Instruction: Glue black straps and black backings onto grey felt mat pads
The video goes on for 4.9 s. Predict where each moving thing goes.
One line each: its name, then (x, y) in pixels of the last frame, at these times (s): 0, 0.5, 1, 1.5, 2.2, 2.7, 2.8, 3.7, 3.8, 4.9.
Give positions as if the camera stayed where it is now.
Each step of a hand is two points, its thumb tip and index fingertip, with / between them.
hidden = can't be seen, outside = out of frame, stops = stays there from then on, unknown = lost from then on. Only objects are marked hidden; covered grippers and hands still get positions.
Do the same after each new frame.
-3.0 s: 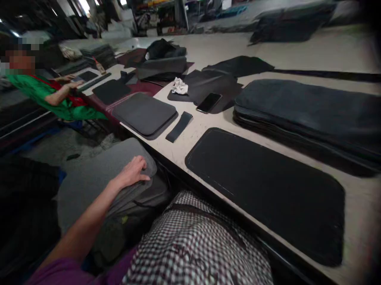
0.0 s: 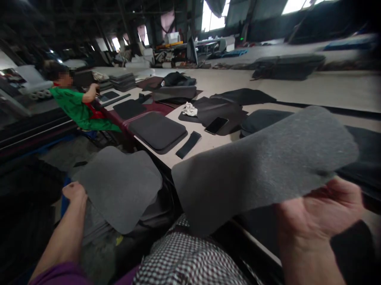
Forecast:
grey felt mat pad: hidden hidden (353, 187) (267, 184) (271, 204) (287, 199) (280, 200) (274, 204) (273, 203) (273, 207)

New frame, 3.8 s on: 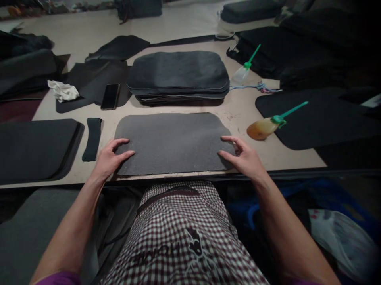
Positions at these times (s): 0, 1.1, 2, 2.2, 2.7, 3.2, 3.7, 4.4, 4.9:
left hand: (134, 151)/(128, 142) (132, 153)/(130, 145) (170, 150)/(164, 132) (154, 144)/(147, 130) (145, 139)/(132, 129) (145, 139)/(135, 128) unknown
right hand: (221, 151)/(222, 139) (216, 155)/(216, 142) (217, 153)/(217, 141) (217, 152)/(218, 141) (219, 152)/(218, 141) (222, 151)/(222, 138) (221, 152)/(222, 139) (212, 160)/(200, 153) (207, 159)/(201, 153)

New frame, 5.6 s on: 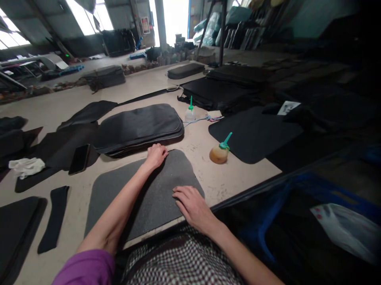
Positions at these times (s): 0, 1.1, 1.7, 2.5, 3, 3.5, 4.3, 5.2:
grey felt mat pad: (150, 194) (149, 195) (147, 197) (143, 198) (144, 195) stops
left hand: (167, 153)/(166, 154) (147, 177)/(148, 161) (138, 173)/(144, 163) (136, 189)/(135, 173) stops
right hand: (179, 202)/(173, 198) (178, 202)/(172, 198) (177, 202)/(173, 201) (140, 195)/(145, 175) (204, 185)/(203, 177) (195, 196)/(193, 192) (194, 199)/(194, 198) (177, 183)/(178, 174)

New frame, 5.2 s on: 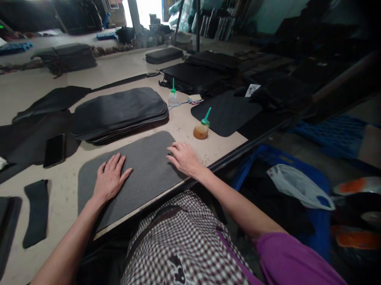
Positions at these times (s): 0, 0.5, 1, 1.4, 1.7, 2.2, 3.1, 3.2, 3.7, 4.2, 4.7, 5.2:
right hand: (168, 158)/(168, 150) (166, 167)/(167, 150) (170, 165)/(172, 148) (174, 161)/(174, 151) (174, 161)/(173, 151) stops

